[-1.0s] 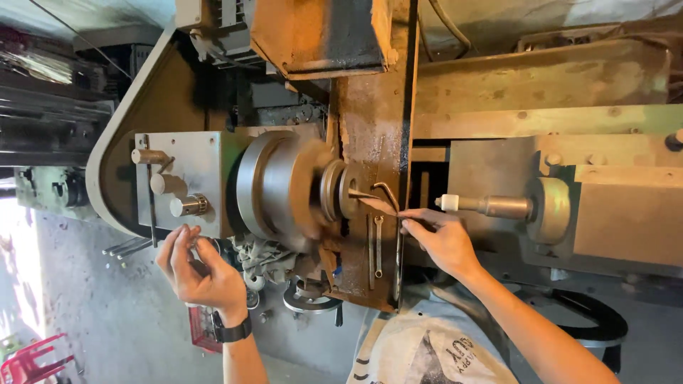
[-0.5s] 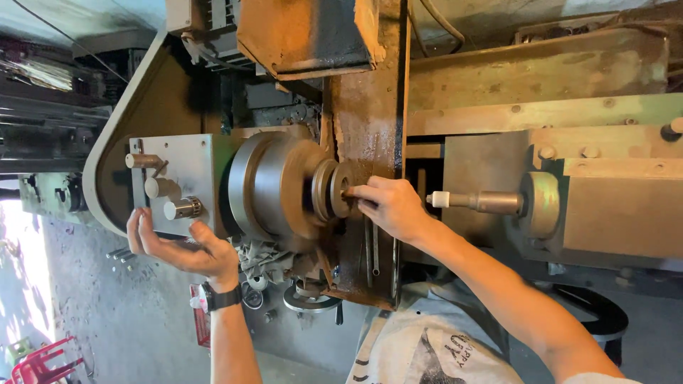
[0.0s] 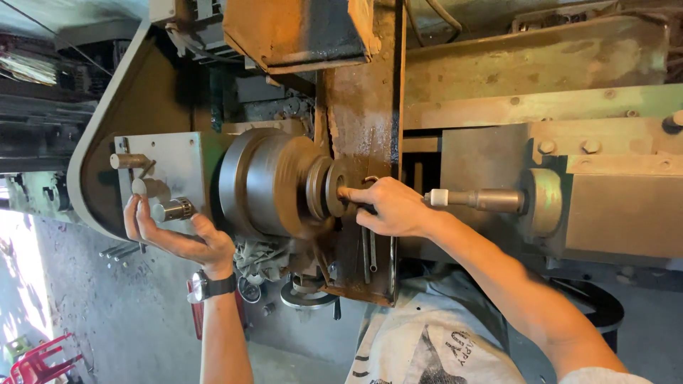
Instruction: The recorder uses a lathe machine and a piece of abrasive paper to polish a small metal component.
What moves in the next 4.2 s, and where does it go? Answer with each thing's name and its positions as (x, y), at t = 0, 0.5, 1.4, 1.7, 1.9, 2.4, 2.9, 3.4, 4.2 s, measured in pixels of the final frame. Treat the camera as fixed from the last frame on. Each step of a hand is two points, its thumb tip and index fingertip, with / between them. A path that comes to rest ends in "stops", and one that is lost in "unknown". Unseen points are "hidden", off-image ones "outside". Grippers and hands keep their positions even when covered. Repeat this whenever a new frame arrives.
left hand: (191, 215)/(139, 202) (206, 216)/(155, 198) (208, 214)/(158, 196) (210, 212)/(160, 195) (209, 213)/(160, 196) (207, 217)/(159, 198) (208, 212)/(160, 195) (206, 214)/(160, 197) (208, 208)/(162, 193)
right hand: (362, 214)/(341, 191) (361, 216)/(340, 207) (358, 218)/(337, 209) (360, 219)/(349, 217) (364, 218)/(357, 221) (360, 217)/(353, 218) (360, 219)/(351, 218) (361, 221)/(345, 214) (362, 221)/(366, 222)

